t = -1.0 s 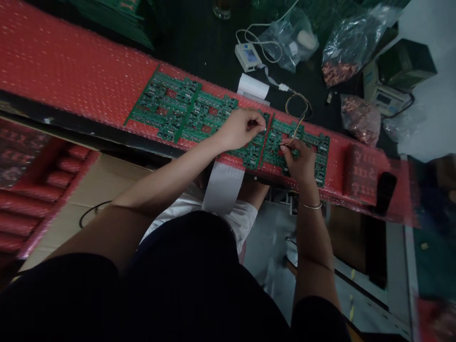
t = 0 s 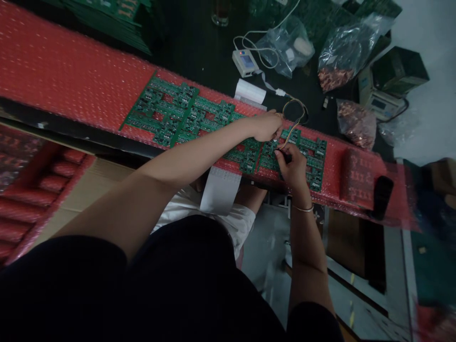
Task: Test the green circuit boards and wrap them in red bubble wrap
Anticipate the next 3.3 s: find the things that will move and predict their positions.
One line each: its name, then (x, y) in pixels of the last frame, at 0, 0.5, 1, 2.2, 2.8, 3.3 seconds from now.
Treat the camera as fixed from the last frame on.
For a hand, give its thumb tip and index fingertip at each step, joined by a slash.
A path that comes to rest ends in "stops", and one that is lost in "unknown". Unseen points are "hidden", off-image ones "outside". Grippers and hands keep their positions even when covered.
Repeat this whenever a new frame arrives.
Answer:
black test probe with wires: (286, 155) (287, 156) (285, 155) (267, 117) stops
left hand: (272, 138)/(273, 141) (271, 137)/(272, 141) (269, 144)/(274, 146) (212, 181)/(218, 179) (222, 181)/(224, 183) (247, 127)/(250, 133)
right hand: (277, 151)/(277, 151) (276, 151)/(277, 151) (276, 152)/(276, 150) (256, 115)/(260, 118) stops

